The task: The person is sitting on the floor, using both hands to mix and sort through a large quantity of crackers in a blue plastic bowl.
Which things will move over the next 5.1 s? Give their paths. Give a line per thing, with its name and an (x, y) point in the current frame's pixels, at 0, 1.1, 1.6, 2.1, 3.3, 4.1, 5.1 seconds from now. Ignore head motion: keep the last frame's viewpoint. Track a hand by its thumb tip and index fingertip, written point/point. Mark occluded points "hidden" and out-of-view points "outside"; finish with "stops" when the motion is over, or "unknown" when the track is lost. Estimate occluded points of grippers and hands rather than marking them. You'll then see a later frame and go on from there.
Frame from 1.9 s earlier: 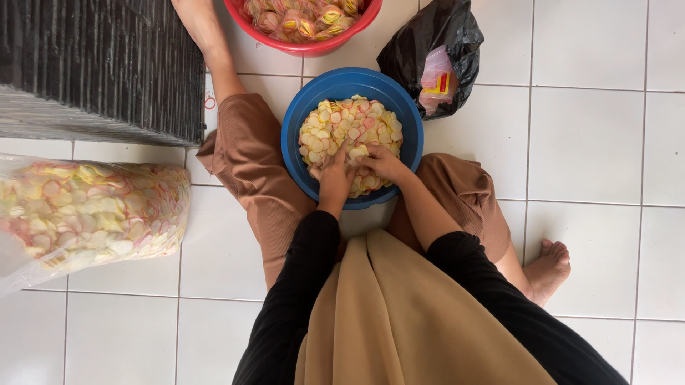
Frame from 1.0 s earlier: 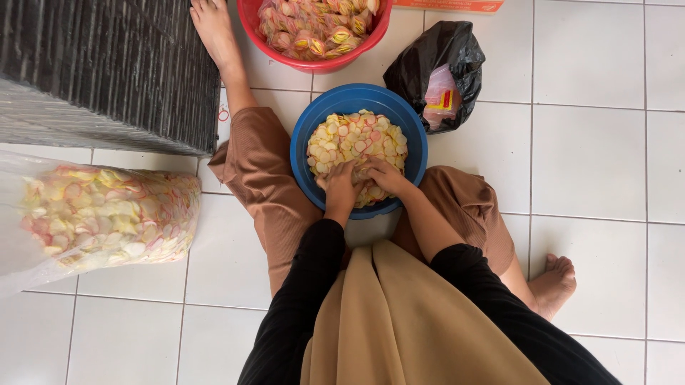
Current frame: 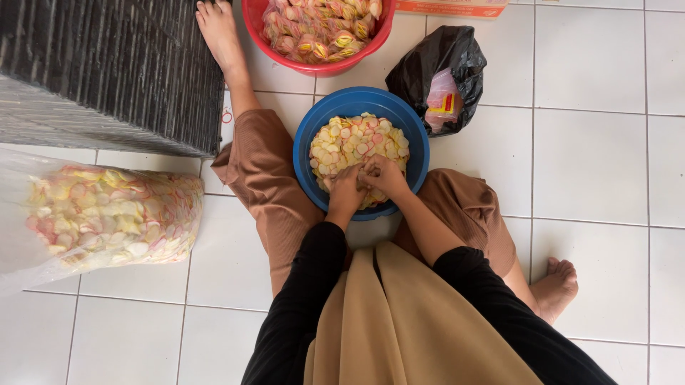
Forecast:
small clear plastic bag filled with crackers: (365, 176) (375, 167) (363, 177) (365, 175) stops
left hand: (365, 184)/(363, 165) (363, 181)/(356, 163) (363, 184)/(360, 164) (364, 184)/(360, 159) (366, 186)/(362, 156) (369, 185)/(367, 156) (357, 174)/(352, 153)
right hand: (362, 177)/(365, 169) (376, 162)/(376, 157) (365, 175)/(360, 170) (364, 173)/(358, 171) (366, 175)/(362, 163) (365, 173)/(365, 166) (365, 186)/(364, 167)

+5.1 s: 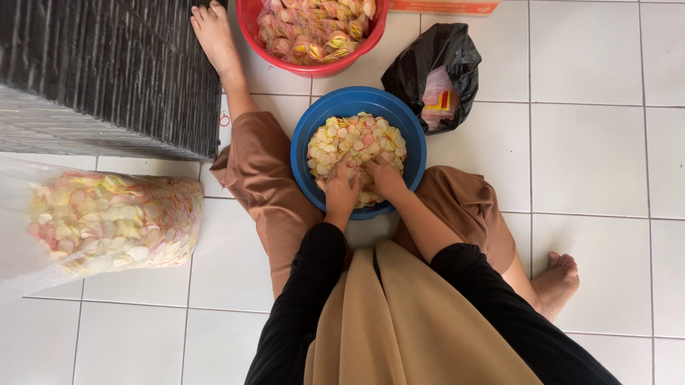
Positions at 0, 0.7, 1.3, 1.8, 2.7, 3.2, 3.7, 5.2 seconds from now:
right hand: (363, 186)/(362, 166) (364, 166)/(358, 162) (362, 174)/(357, 170) (359, 174)/(355, 171) (361, 174)/(362, 165) (357, 176)/(353, 172) (358, 189)/(355, 159) (362, 175)/(351, 170)

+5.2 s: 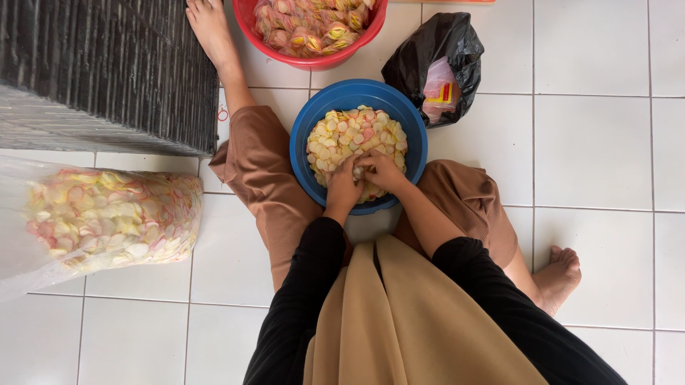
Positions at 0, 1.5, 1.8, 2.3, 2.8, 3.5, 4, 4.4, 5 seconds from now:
small clear plastic bag filled with crackers: (360, 171) (365, 172) (365, 170) (372, 159) (362, 169) (363, 169) (363, 167) (362, 167) (358, 170)
left hand: (361, 178)/(358, 154) (355, 172)/(343, 147) (355, 173)/(344, 147) (356, 173)/(346, 149) (361, 177)/(357, 154) (361, 181)/(360, 157) (365, 178)/(360, 153) (362, 176)/(358, 151) (360, 176)/(353, 144)
right hand: (363, 170)/(352, 166) (363, 174)/(359, 166) (361, 178)/(356, 163) (368, 158)/(369, 146) (361, 167)/(357, 160) (358, 167)/(354, 165) (357, 166)/(362, 161) (358, 169)/(354, 161) (352, 174)/(345, 161)

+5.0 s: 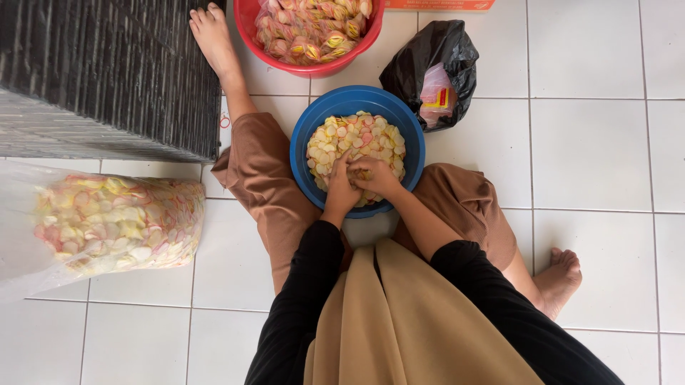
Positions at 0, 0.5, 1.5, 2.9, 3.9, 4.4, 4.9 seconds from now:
small clear plastic bag filled with crackers: (356, 174) (354, 174) (327, 29) (334, 42) stops
left hand: (359, 180)/(352, 149) (361, 181)/(351, 148) (359, 164)/(352, 155) (348, 169)/(349, 160) stops
right hand: (351, 179)/(344, 166) (351, 170)/(349, 166) (330, 37)/(316, 13) (422, 124)/(431, 97) (420, 118)/(423, 90) (423, 111)/(428, 96) (424, 115)/(420, 112)

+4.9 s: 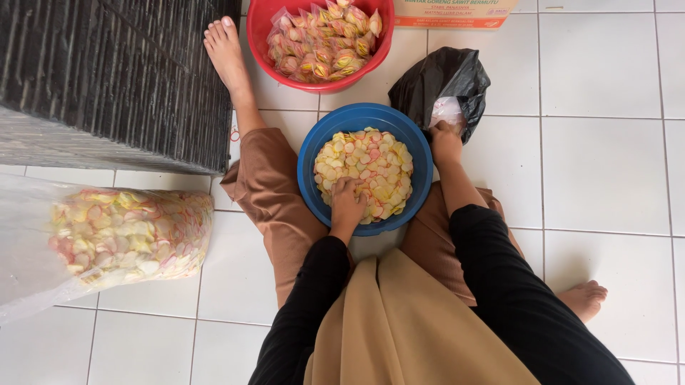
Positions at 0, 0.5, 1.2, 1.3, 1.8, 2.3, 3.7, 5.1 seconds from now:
small empty clear plastic bag: (446, 113) (453, 112) (366, 187) (365, 188) (349, 193) (356, 192) (363, 200) (377, 195)
left hand: (360, 193)/(362, 183) (362, 192)/(362, 183) (374, 197)/(370, 192) (370, 197)/(364, 198) (351, 182)/(336, 181) (357, 191)/(350, 198) (367, 204)/(361, 185) (363, 204)/(355, 194)
right hand: (435, 136)/(431, 133) (463, 123)/(466, 125) (374, 179)/(374, 173) (380, 178)/(381, 177) (355, 197)/(358, 196) (361, 195)/(361, 187) (363, 199)/(358, 192) (378, 189)/(379, 182)

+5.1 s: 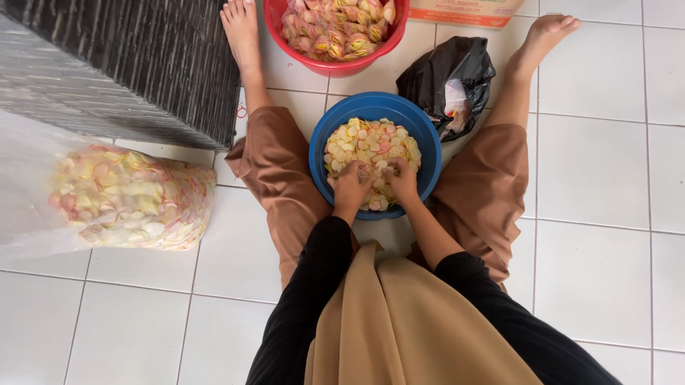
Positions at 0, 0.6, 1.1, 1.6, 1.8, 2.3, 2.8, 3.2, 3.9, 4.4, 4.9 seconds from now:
small empty clear plastic bag: (383, 172) (376, 176) (372, 179) (378, 182) (377, 177) (375, 178) (375, 181) (373, 179) (374, 182) (370, 177) (367, 176)
left hand: (371, 178)/(364, 168) (380, 184)/(372, 175) (372, 177)/(370, 168) (375, 170)/(371, 187) (386, 183)/(373, 157) (383, 184)/(374, 159) (383, 189)/(380, 165) (385, 187)/(379, 169) (388, 193)/(383, 170) (380, 188)/(375, 164) (379, 186)/(370, 166)
right hand: (385, 166)/(387, 160) (378, 166)/(374, 165) (380, 175)/(379, 168) (377, 171)/(373, 171) (383, 165)/(379, 165) (374, 170)/(373, 168) (378, 169)/(378, 167) (377, 170)/(377, 168) (377, 177)/(379, 170) (375, 171)/(379, 167) (381, 175)/(381, 166)

